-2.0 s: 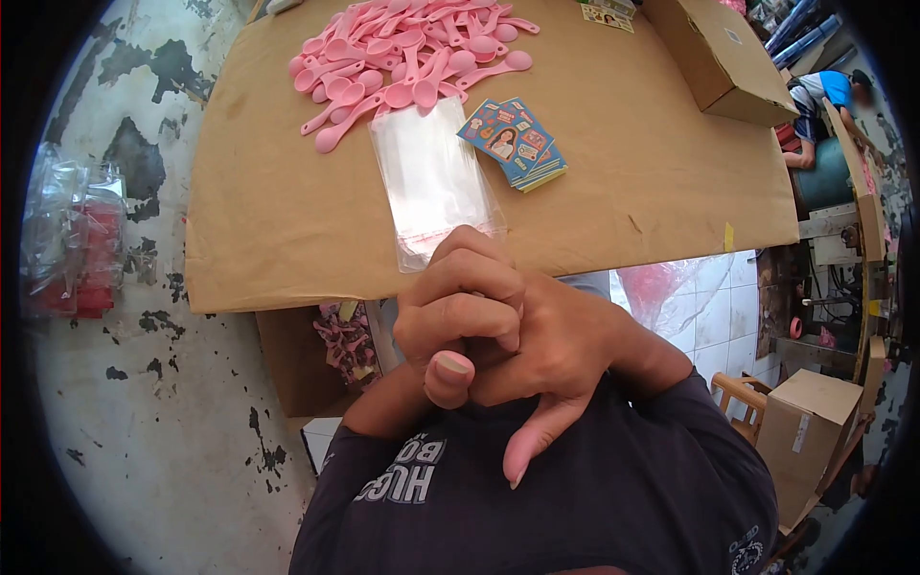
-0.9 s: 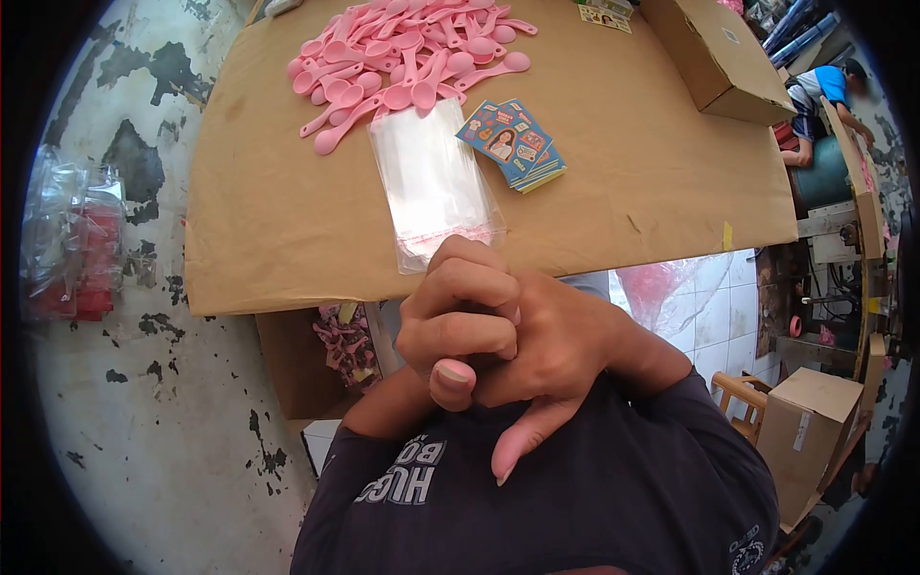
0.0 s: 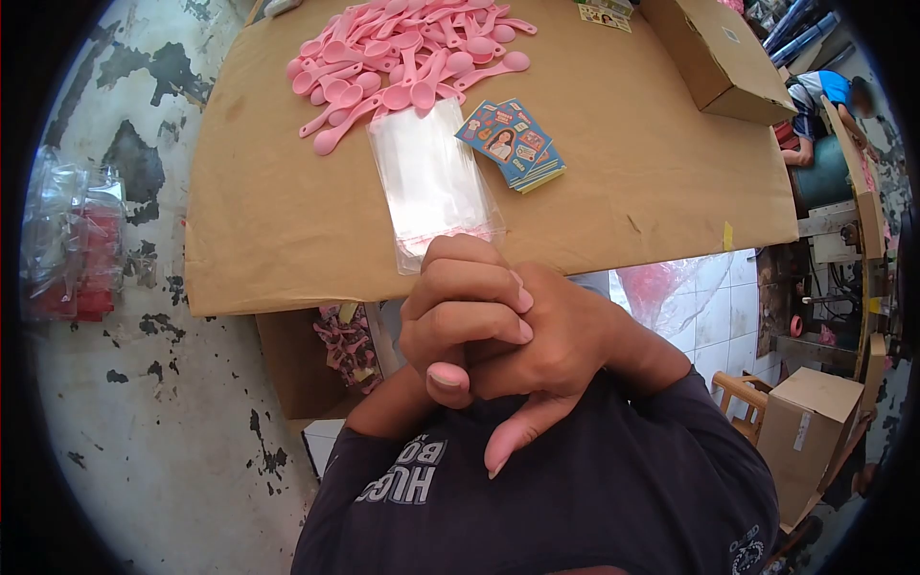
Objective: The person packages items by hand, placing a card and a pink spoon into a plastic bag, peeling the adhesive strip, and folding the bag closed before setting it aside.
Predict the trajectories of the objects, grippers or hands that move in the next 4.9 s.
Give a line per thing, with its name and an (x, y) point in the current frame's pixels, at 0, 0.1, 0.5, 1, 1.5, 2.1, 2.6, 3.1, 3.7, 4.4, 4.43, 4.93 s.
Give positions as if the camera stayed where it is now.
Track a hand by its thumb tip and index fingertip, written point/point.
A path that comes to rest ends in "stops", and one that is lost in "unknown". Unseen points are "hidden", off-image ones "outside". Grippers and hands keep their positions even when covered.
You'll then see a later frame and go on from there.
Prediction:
left hand: (442, 398)/(511, 330) (441, 397)/(512, 326) (437, 392)/(511, 325) (447, 400)/(510, 332) (459, 416)/(507, 347) (472, 411)/(507, 347) (449, 405)/(505, 344) (443, 404)/(514, 340) (455, 410)/(520, 314) (478, 408)/(509, 336) stops
right hand: (499, 454)/(473, 379) (499, 456)/(474, 379) (496, 456)/(472, 378) (497, 457)/(470, 383) (496, 461)/(464, 389) (488, 461)/(455, 388) (481, 463)/(451, 390) (484, 453)/(459, 384) (484, 451)/(447, 372) (482, 454)/(439, 382) (482, 454)/(446, 382) (482, 461)/(450, 384)

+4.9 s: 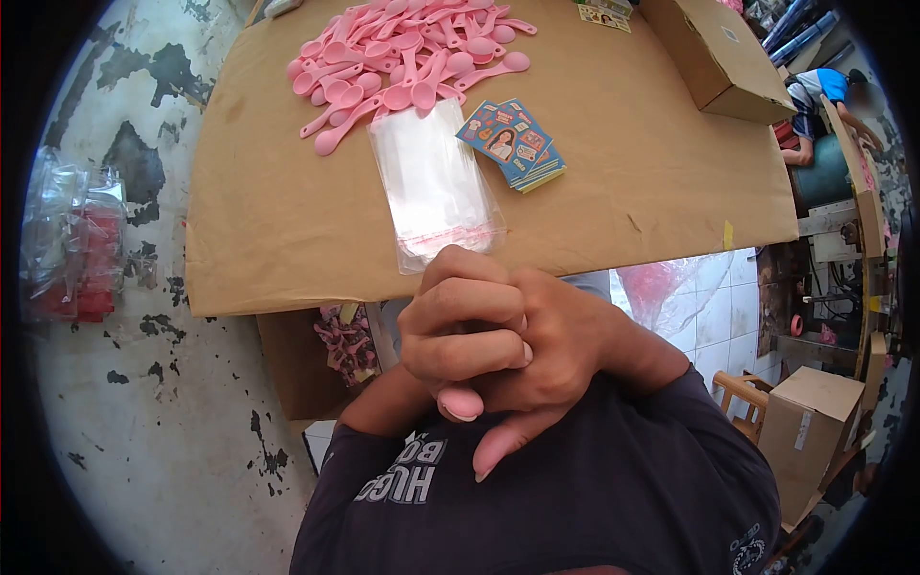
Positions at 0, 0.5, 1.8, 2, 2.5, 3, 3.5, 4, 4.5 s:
clear plastic bag: (434, 184) (434, 184) (434, 184) (434, 184) (434, 184) (434, 184) (434, 184) (424, 171) (397, 177)
blue illustrated card: (505, 139) (505, 139) (505, 139) (505, 139) (505, 139) (505, 139) (499, 137) (516, 125) (546, 109)
right hand: (484, 460)/(452, 383) (482, 459)/(447, 384) (444, 389)/(473, 353) (459, 392)/(479, 366) (446, 449)/(372, 315) (530, 139)/(559, 108) (506, 138)/(549, 128) (525, 125)/(552, 132) (563, 113)/(562, 124)

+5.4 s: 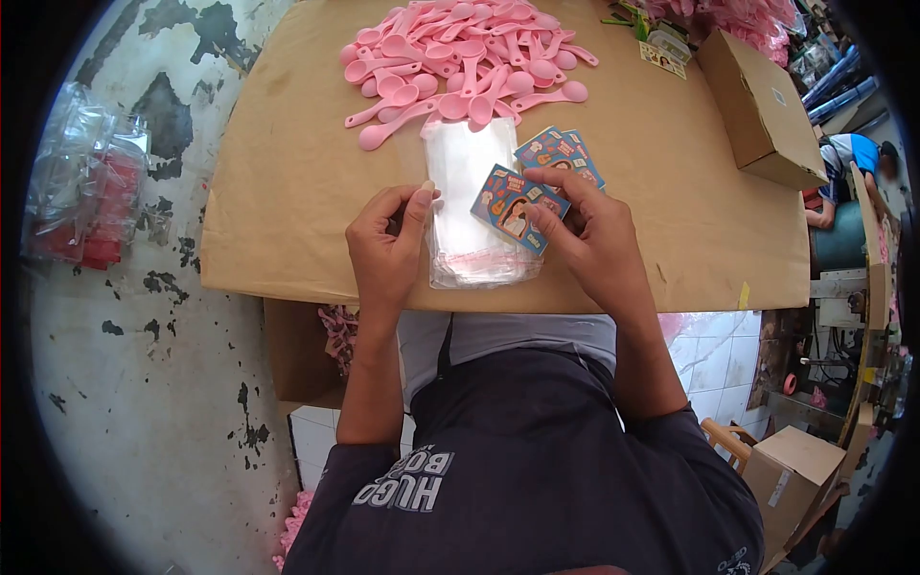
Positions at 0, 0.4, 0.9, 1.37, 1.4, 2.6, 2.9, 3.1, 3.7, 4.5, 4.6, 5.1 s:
clear plastic bag: (437, 197) (425, 200) (369, 199) (451, 209) (455, 208) (442, 316) (465, 322) (462, 317) (386, 321) (252, 370) (244, 354) (229, 290)
blue illustrated card: (519, 208) (519, 225) (545, 203) (525, 217) (530, 213) (520, 264) (505, 263) (494, 250) (456, 265) (297, 320) (298, 305) (313, 245)
right hand: (536, 207)/(537, 177) (535, 219)/(525, 190) (565, 213)/(568, 195) (551, 231)/(548, 217) (554, 229)/(551, 215) (544, 267)/(537, 253) (531, 270)/(525, 258) (545, 257)/(543, 250) (510, 268)/(507, 251) (376, 302)/(403, 299) (380, 296)/(385, 283) (534, 129)/(526, 113)

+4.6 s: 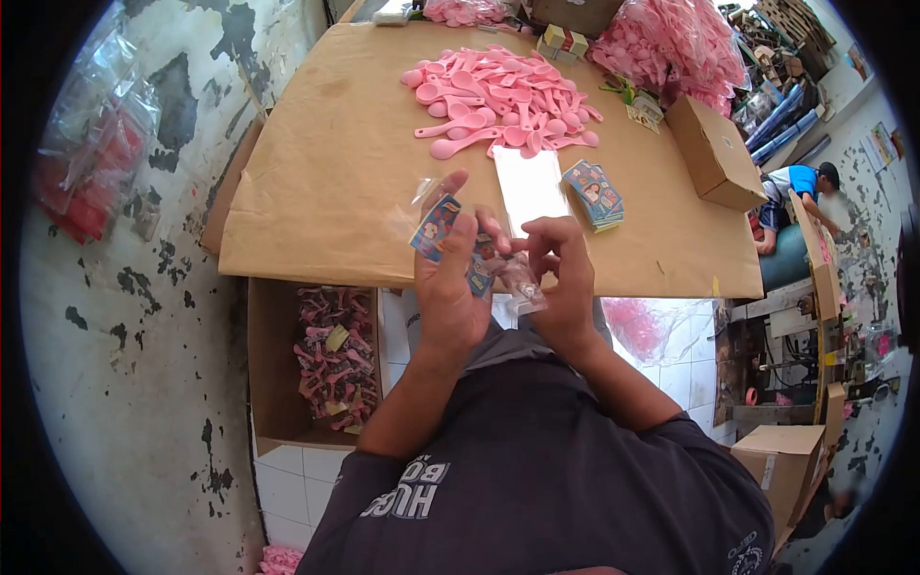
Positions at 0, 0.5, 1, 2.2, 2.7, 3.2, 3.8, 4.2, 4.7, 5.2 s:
clear plastic bag: (469, 247) (437, 220) (502, 216) (531, 209) (559, 191) (584, 213) (593, 219) (609, 200) (626, 219) (625, 227)
blue illustrated card: (454, 244) (425, 214) (497, 212) (524, 203) (551, 186) (576, 201) (587, 203) (609, 209) (626, 232) (624, 237)
pink plastic spoon: (572, 139) (572, 139) (567, 141) (666, 182) (574, 215) (558, 193) (574, 197) (601, 248) (613, 269) hidden
thin adhesive backing strip: hidden hidden hidden hidden hidden hidden hidden (613, 154) (628, 179) (637, 187)
left hand: (465, 212)/(461, 168) (401, 173)/(411, 159) (476, 174)/(481, 161) (497, 170)/(493, 146) (517, 157)/(525, 135) (561, 169)/(571, 155) (574, 166)/(592, 165) (614, 195)/(602, 173) (617, 219)/(608, 167) (623, 227)/(614, 177)
right hand: (503, 256)/(520, 239) (595, 154)/(591, 144) (577, 140)/(566, 132) (698, 180)/(700, 173) (624, 228)/(620, 223) (600, 225)/(617, 198) (606, 218)/(595, 199) (615, 205)/(625, 162) (636, 187)/(647, 168) (668, 172)/(674, 165)

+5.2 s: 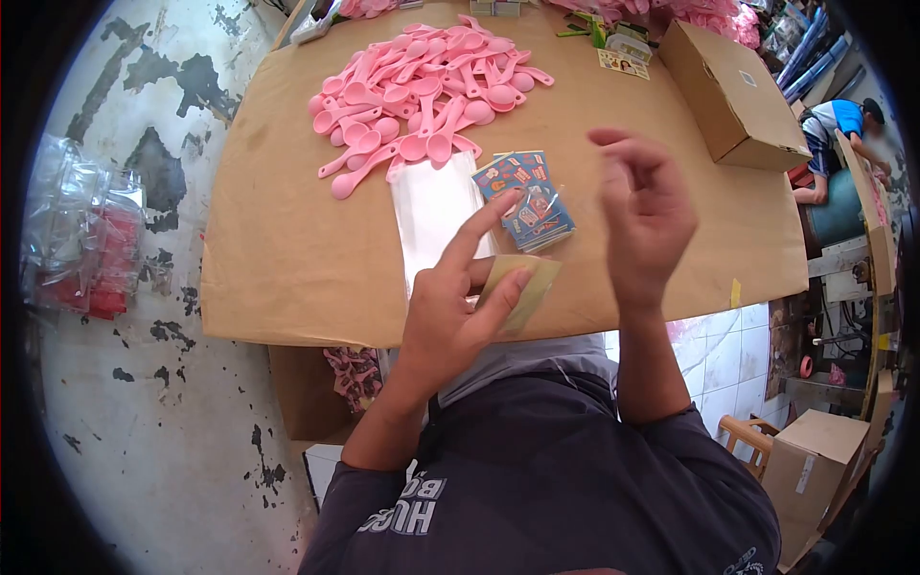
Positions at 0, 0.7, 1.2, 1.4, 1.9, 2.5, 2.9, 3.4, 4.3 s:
clear plastic bag: (522, 276) (502, 266) (501, 283) (492, 273) (319, 238) (277, 242) stops
blue illustrated card: (517, 293) (501, 268) (500, 281) (491, 273) (322, 242) (280, 245) stops
pink plastic spoon: hidden hidden (510, 327) (436, 292) (315, 233) (272, 238) stops
clear plastic bag: (440, 227) (440, 227) (440, 227) (440, 227) (440, 227) (440, 227) (424, 246) (407, 266) (401, 235)
left hand: (524, 272)/(508, 195) (473, 241)/(481, 218) (460, 260)/(457, 239) (487, 269)/(475, 217) (302, 256)/(312, 224) (326, 261)/(333, 245) (398, 256)/(406, 253) (409, 266)/(436, 272) (396, 230)/(403, 217)
right hand: (604, 164)/(611, 152) (527, 227)/(517, 214) (535, 241)/(524, 234) (511, 259)/(519, 207) (483, 270)/(483, 239) (461, 269)/(463, 256) (470, 268)/(469, 255) (460, 300)/(457, 274) (560, 191)/(562, 189)

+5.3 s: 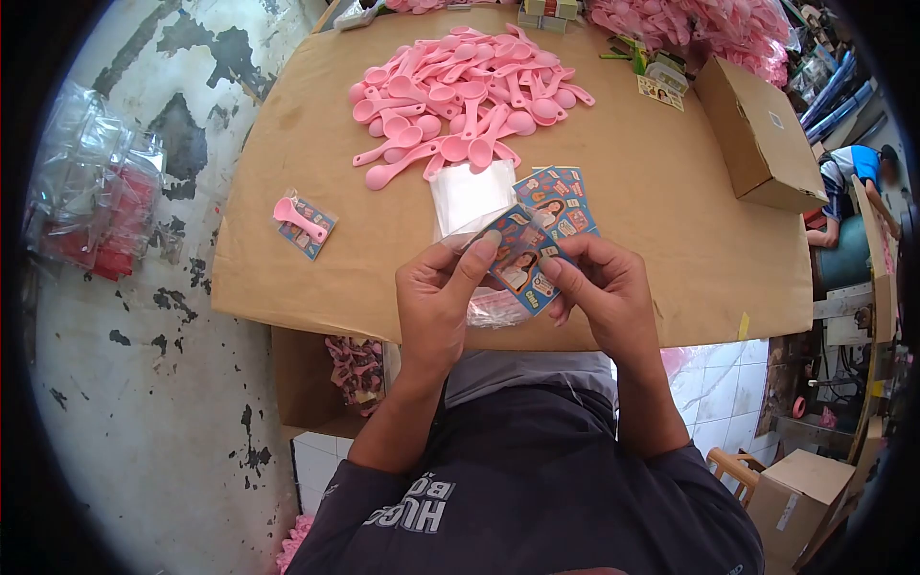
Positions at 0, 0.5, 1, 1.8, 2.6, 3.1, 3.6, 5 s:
clear plastic bag: (482, 252) (492, 250) (508, 222) (485, 261) (463, 250) (391, 248) (376, 256) (468, 250)
blue illustrated card: (522, 259) (533, 261) (524, 233) (488, 264) (462, 246) (377, 240) (367, 246) (455, 242)
pink plastic spoon: hidden hidden hidden hidden hidden hidden (505, 132) (443, 230)
left hand: (483, 238)/(497, 229) (500, 240)/(510, 226) (519, 251)/(529, 236) (469, 225)/(446, 154) (463, 226)/(483, 173) (345, 215)/(375, 185) (332, 230)/(363, 195) (446, 223)/(486, 194)
right hand: (550, 260)/(541, 254) (562, 258)/(553, 257) (566, 247)/(570, 245) (528, 268)/(543, 259) (497, 265)/(533, 211) (509, 229)/(502, 212) (514, 124)/(504, 111) (497, 275)/(526, 244)

